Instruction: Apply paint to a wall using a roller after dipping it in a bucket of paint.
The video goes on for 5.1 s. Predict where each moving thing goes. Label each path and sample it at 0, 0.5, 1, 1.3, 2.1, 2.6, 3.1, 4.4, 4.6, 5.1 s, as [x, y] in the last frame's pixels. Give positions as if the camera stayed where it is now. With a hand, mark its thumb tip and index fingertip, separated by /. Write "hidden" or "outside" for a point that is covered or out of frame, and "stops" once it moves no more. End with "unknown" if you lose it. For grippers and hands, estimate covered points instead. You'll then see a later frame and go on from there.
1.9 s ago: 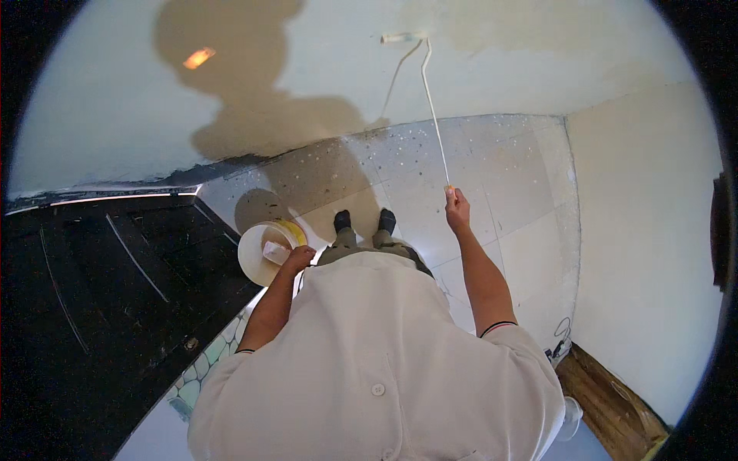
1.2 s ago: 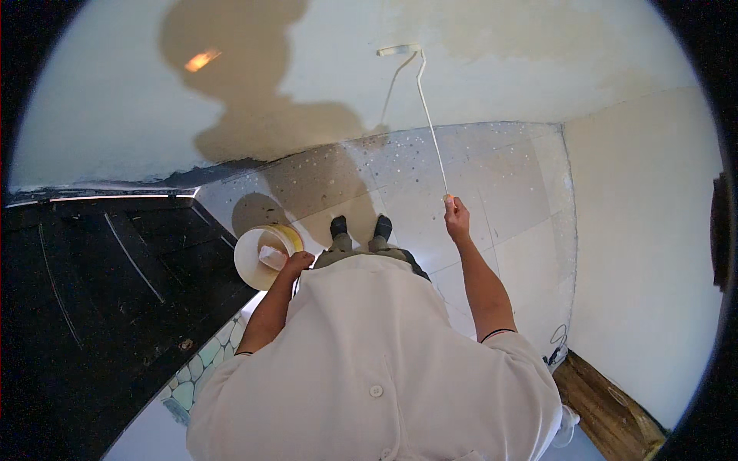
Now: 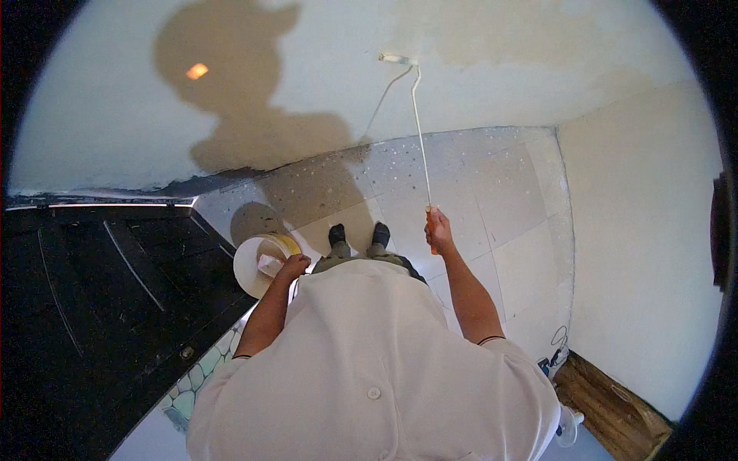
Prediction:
long paint roller with orange handle: [421, 138] [431, 139] [431, 142] [438, 125] [425, 135] [410, 104] [427, 134] [411, 92] [412, 115] [411, 119]
right hand: [435, 208]/[429, 220] [439, 208]/[433, 216] [442, 209]/[438, 216] [453, 201]/[449, 208] [457, 201]/[459, 206] [435, 190]/[436, 196] [449, 202]/[450, 208] [427, 182]/[426, 189] [427, 197]/[427, 202] [426, 199]/[425, 204]

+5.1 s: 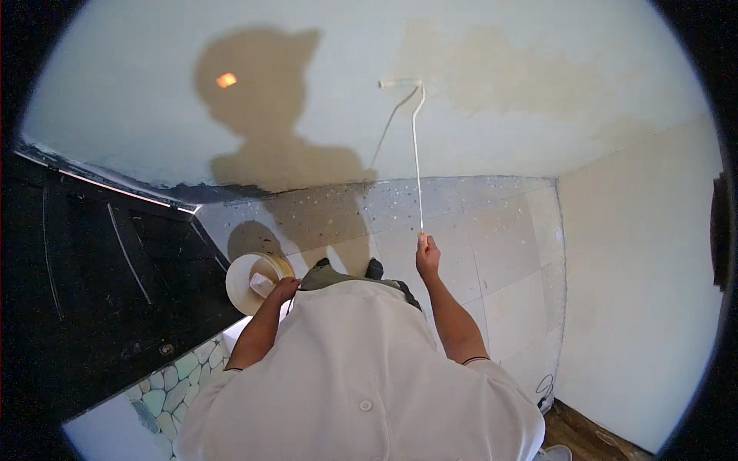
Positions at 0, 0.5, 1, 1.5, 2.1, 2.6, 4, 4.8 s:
long paint roller with orange handle: [416, 159] [420, 123] [422, 161] [435, 179] [431, 168] [433, 171] [423, 170] [429, 169]
left hand: [300, 282]/[297, 286] [299, 284]/[297, 286] [296, 292]/[296, 292] [312, 288]/[311, 289] [319, 282]/[316, 286] [317, 284]/[314, 286] [313, 270]/[310, 274] [305, 293]/[304, 292]
right hand: [422, 237]/[421, 242] [421, 212]/[418, 220] [434, 235]/[434, 239] [449, 243]/[452, 248] [451, 237]/[456, 240] [456, 239]/[461, 242] [449, 237]/[454, 241] [441, 242]/[438, 251]

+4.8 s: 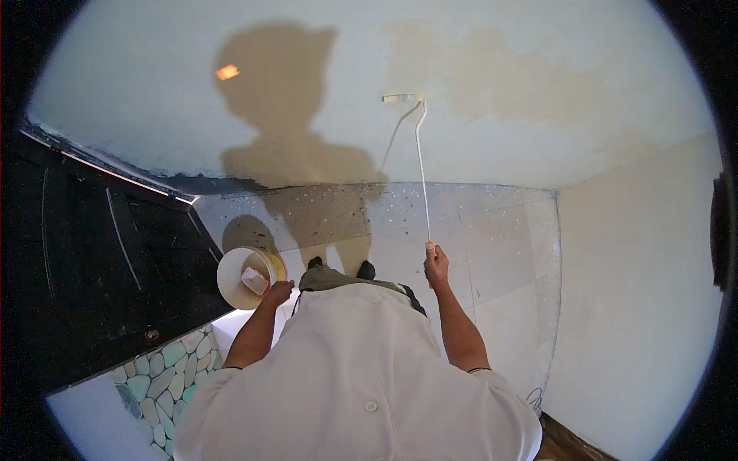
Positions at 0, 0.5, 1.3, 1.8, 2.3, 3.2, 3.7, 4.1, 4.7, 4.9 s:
long paint roller with orange handle: [422, 171] [417, 152] [415, 128] [412, 157] [413, 177] [408, 169] [420, 184] [439, 139] [435, 173] [440, 170]
left hand: [292, 290]/[291, 289] [298, 273]/[300, 279] [299, 270]/[299, 275] [297, 276]/[300, 283] [297, 270]/[298, 277] [298, 284]/[296, 291] [297, 279]/[296, 285] [292, 287]/[290, 287] [299, 280]/[297, 282] [299, 272]/[299, 281]
right hand: [431, 245]/[427, 254] [425, 233]/[425, 242] [421, 216]/[423, 222] [418, 236]/[420, 242] [418, 247]/[419, 254] [414, 243]/[416, 248] [419, 251]/[417, 260] [430, 222]/[422, 232] [442, 245]/[438, 253] [447, 241]/[443, 251]

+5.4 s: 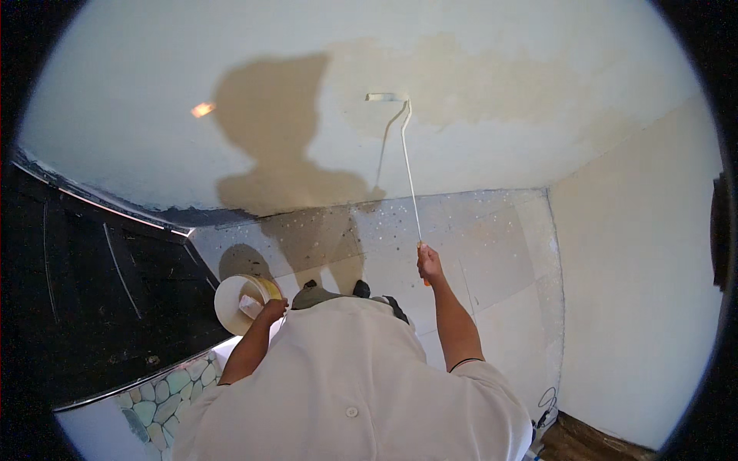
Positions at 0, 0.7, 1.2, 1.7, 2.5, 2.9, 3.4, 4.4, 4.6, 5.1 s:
long paint roller with orange handle: [409, 173] [425, 165] [421, 187] [416, 149] [416, 201] [405, 178] [391, 196] [423, 252] [443, 283] [472, 334]
left hand: [287, 308]/[287, 307] [296, 291]/[296, 298] [292, 298]/[293, 304] [294, 294]/[294, 300] [292, 296]/[292, 301] [295, 293]/[292, 298] [276, 309]/[276, 311] [316, 279]/[314, 278] [332, 273]/[330, 270] [408, 250]/[404, 249]
right hand: [424, 244]/[420, 257] [442, 238]/[441, 249] [438, 252]/[438, 265] [432, 230]/[432, 240] [426, 258]/[427, 269] [417, 256]/[416, 267] [402, 260]/[405, 274] [425, 308]/[426, 317] [425, 336]/[425, 343] [431, 359]/[428, 362]

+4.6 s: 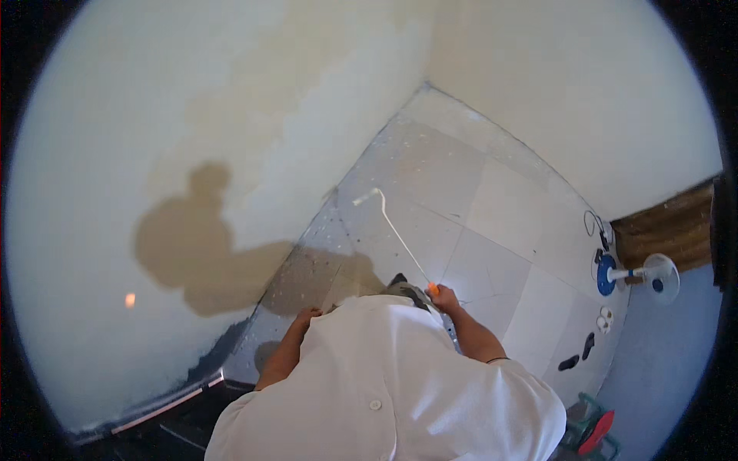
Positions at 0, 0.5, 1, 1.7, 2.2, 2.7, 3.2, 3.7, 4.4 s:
long paint roller with orange handle: [400, 239] [468, 249] [493, 248] [516, 311] [564, 324] [561, 356] [545, 388] [547, 422] outside
left hand: [320, 310]/[319, 308] [352, 241]/[351, 243] [399, 190]/[399, 187] [507, 205]/[509, 205] [527, 209]/[525, 210] [585, 265]/[586, 267] [589, 321]/[588, 324] [590, 342]/[586, 343] [562, 417]/[558, 419]
right hand: [425, 290]/[434, 293] [453, 299]/[456, 302] [459, 285]/[461, 292] [479, 309]/[475, 316] [532, 325]/[527, 330] [543, 335]/[536, 340] [539, 362]/[530, 365] [547, 398]/[541, 400] outside

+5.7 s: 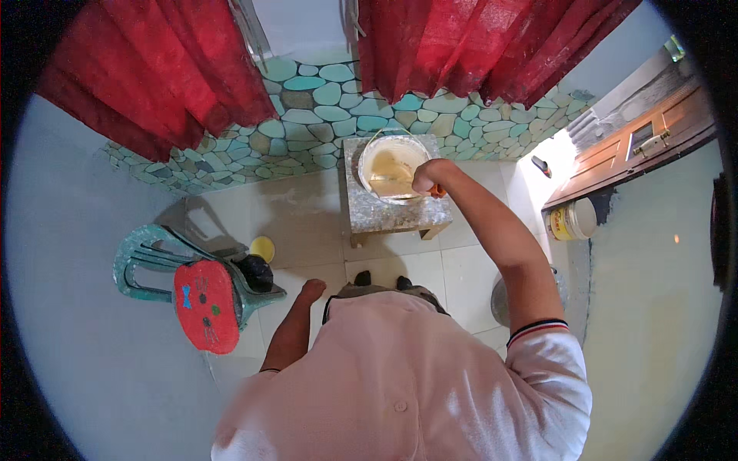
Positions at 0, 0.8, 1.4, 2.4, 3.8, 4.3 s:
long paint roller with orange handle: [406, 181] [436, 195] [455, 191] [417, 179] [449, 196] [425, 187]
left hand: [325, 288]/[327, 286] [331, 303]/[335, 298] [335, 308]/[333, 304] [337, 309]/[336, 309] [340, 300]/[340, 300] [340, 308]/[339, 307]
right hand: [429, 192]/[433, 195] [482, 209]/[484, 207] [507, 204]/[502, 201] [449, 190]/[449, 187] [494, 214]/[495, 211] [459, 202]/[459, 200]

